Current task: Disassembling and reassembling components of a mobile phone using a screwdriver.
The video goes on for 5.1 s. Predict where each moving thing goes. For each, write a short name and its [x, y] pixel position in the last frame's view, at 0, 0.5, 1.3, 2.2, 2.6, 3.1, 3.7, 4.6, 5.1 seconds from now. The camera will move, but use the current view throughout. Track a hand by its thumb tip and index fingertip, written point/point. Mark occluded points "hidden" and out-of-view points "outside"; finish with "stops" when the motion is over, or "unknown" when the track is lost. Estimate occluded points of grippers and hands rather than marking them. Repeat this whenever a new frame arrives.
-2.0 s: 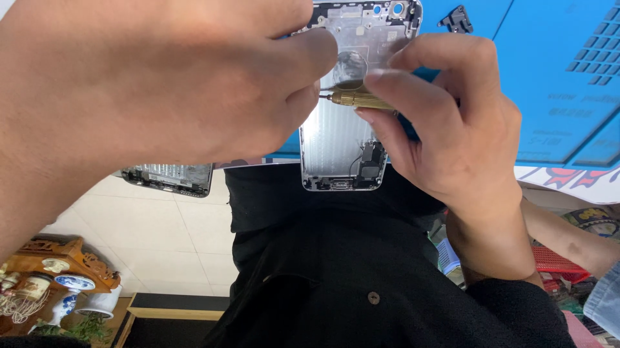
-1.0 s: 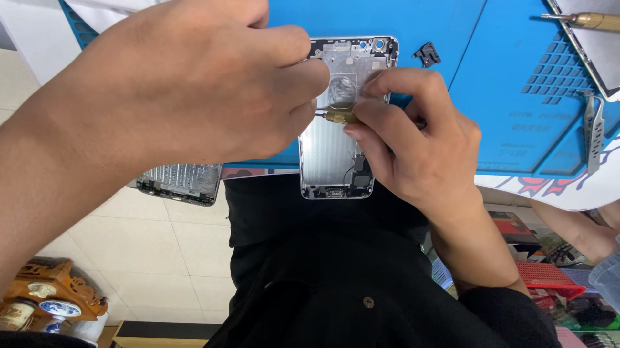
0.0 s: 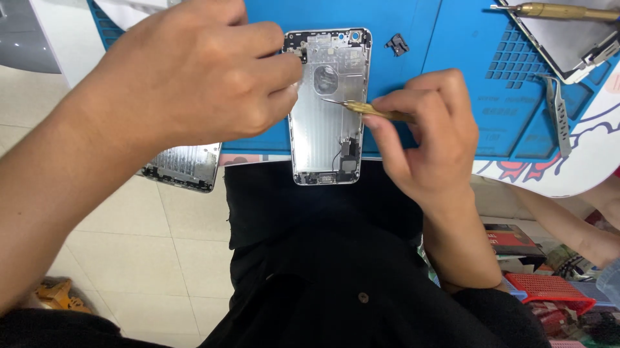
gold precision screwdriver: [389, 113] [446, 88] [492, 113] [457, 67] [455, 76] [351, 50] [349, 46] [354, 27] [359, 18]
small black phone bracket: [396, 44] [396, 44] [396, 44] [390, 45] [387, 45] [288, 41] [285, 34] [286, 24] [286, 18]
left hand: [263, 66]/[243, 81] [325, 154]/[334, 135] [314, 141]/[329, 127] [315, 153]/[318, 123] [303, 152]/[310, 127] [316, 148]/[312, 126] [300, 115]/[294, 76] [279, 93]/[272, 41] [291, 92]/[277, 35]
right hand: [366, 114]/[386, 106] [445, 98]/[458, 101] [446, 110]/[444, 109] [407, 44]/[441, 65] [405, 48]/[439, 71] [322, 43]/[335, 54] [316, 33]/[332, 50] [342, 60]/[326, 62] [340, 47]/[332, 57]

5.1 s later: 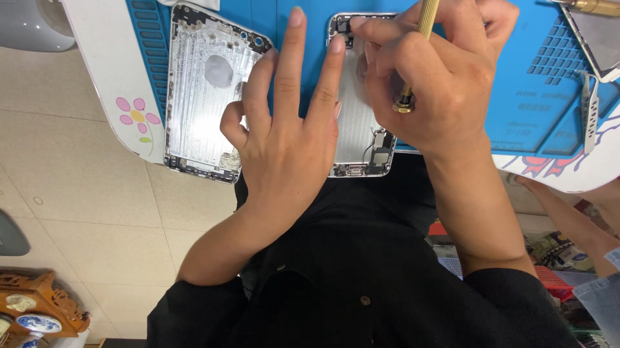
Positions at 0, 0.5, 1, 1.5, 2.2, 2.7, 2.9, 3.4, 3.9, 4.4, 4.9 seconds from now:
gold precision screwdriver: [422, 34] [425, 30] [436, 18] [431, 20] [439, 15] [436, 16] [436, 20] [453, 20] [448, 53] [421, 61] [596, 215]
small black phone bracket: [344, 26] [343, 24] [344, 22] [344, 22] [346, 22] [345, 20] [346, 21] [345, 20] [354, 10] stops
left hand: [331, 99]/[334, 44] [324, 96]/[328, 44] [328, 96]/[331, 42] [329, 101]/[333, 41] [329, 103]/[334, 42] [328, 102]/[335, 38] [327, 102]/[334, 38] [327, 99]/[332, 39] [333, 118]/[322, 51] [343, 189]/[362, 150] [383, 276]/[347, 268]
right hand: [394, 60]/[390, 71] [390, 54]/[390, 66] [391, 51]/[392, 57] [387, 52]/[384, 57] [388, 38]/[390, 44] [383, 41]/[385, 44] [384, 44]/[383, 46] [395, 41]/[390, 41] [417, 35]/[413, 34] [404, 47]/[390, 45] outside

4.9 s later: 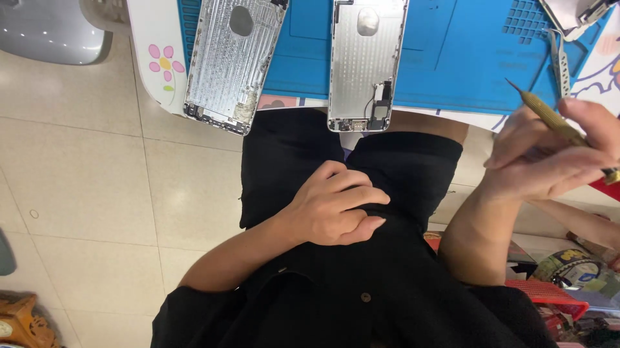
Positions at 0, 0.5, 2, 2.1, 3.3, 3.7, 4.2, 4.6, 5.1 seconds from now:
gold precision screwdriver: [560, 126] [559, 192] [516, 58] [515, 57] [520, 59] [467, 176] [453, 204] [452, 205] [489, 152]
left hand: [383, 225]/[349, 222] [383, 193]/[362, 204] [388, 167]/[392, 162] [389, 166]/[393, 160] [404, 207]/[401, 199] [400, 206]/[388, 181] [388, 230]/[381, 219] [386, 226]/[375, 220] [372, 172]/[368, 172]
right hand: [601, 178]/[580, 99] outside/[567, 155] [531, 67]/[528, 62] [519, 59]/[519, 55] [553, 48]/[522, 52] [508, 176]/[467, 169] [487, 212]/[455, 195] [481, 214]/[450, 193] [526, 153]/[488, 143]

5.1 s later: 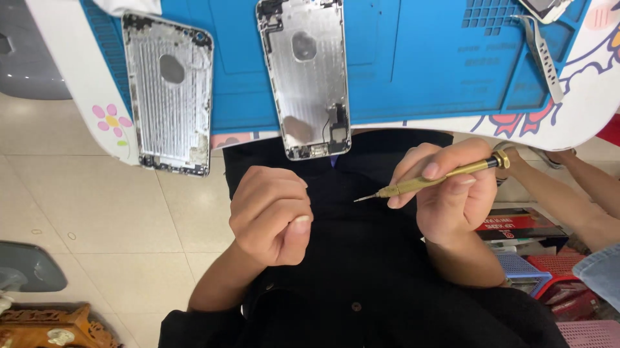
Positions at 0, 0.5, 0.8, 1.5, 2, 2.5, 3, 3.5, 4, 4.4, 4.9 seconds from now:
gold precision screwdriver: [434, 179] [444, 101] [447, 71] [431, 75] [430, 79] [432, 76] [436, 73] [435, 71] [434, 69] [430, 72] [359, 27]
left hand: [311, 213]/[312, 210] [335, 109]/[332, 81] [343, 97]/[340, 61] [352, 93]/[338, 72] [351, 96]/[338, 78] [350, 98]/[338, 78] [351, 98]/[340, 78] [352, 98]/[340, 77] [351, 99]/[340, 77] [343, 121]/[317, 77] [315, 120]/[308, 87]
right hand: [466, 183]/[436, 166] [452, 97]/[449, 91] [455, 66]/[451, 63] [437, 69]/[430, 67] [439, 68]/[434, 67] [440, 64]/[437, 64] [444, 61]/[436, 64] [441, 60]/[432, 65] [438, 61]/[433, 63] [435, 58]/[432, 64] [335, 29]/[369, 13]

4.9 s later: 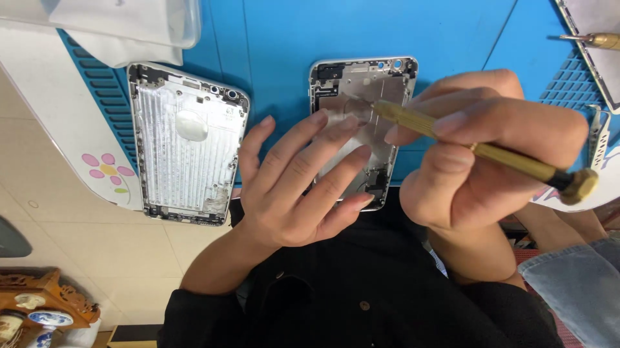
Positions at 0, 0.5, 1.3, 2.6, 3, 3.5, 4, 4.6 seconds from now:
gold precision screwdriver: [465, 141] [407, 120] [393, 118] [398, 124] [406, 107] [399, 106] [379, 117] [419, 87]
left hand: [368, 195]/[361, 149] [354, 179]/[357, 144] [346, 172]/[349, 152] [350, 166]/[338, 141] [347, 166]/[336, 143] [343, 163]/[332, 140] stops
right hand: [437, 144]/[474, 115] [386, 132]/[410, 106] [366, 123]/[398, 115] [375, 119]/[399, 94] [366, 110]/[386, 86] [373, 123]/[367, 93] [342, 124]/[331, 88] [366, 81]/[389, 62]

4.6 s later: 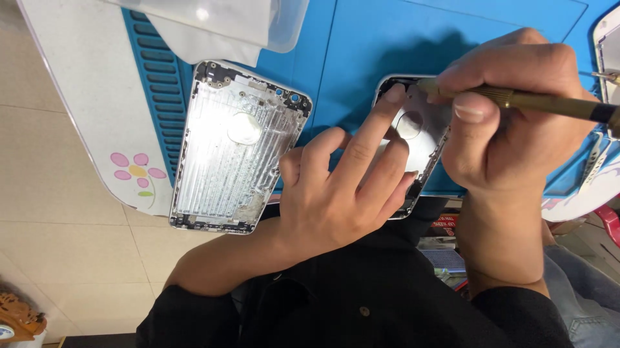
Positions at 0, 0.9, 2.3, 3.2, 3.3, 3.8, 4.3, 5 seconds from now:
gold precision screwdriver: [509, 100] [480, 127] [556, 81] [578, 116] [577, 121] [584, 124] [580, 125] [567, 122]
left hand: [400, 166]/[391, 145] [400, 161]/[397, 142] [406, 172]/[397, 143] [416, 160]/[400, 151] [417, 164]/[403, 152] [416, 159]/[400, 150] [416, 161]/[399, 151] [414, 154]/[397, 149]
right hand: [457, 89]/[468, 73] [398, 115]/[444, 77] [516, 110]/[507, 62] [558, 140]/[513, 98] [560, 145]/[509, 103] [564, 158]/[503, 108] [555, 160]/[502, 112] [548, 150]/[497, 120]

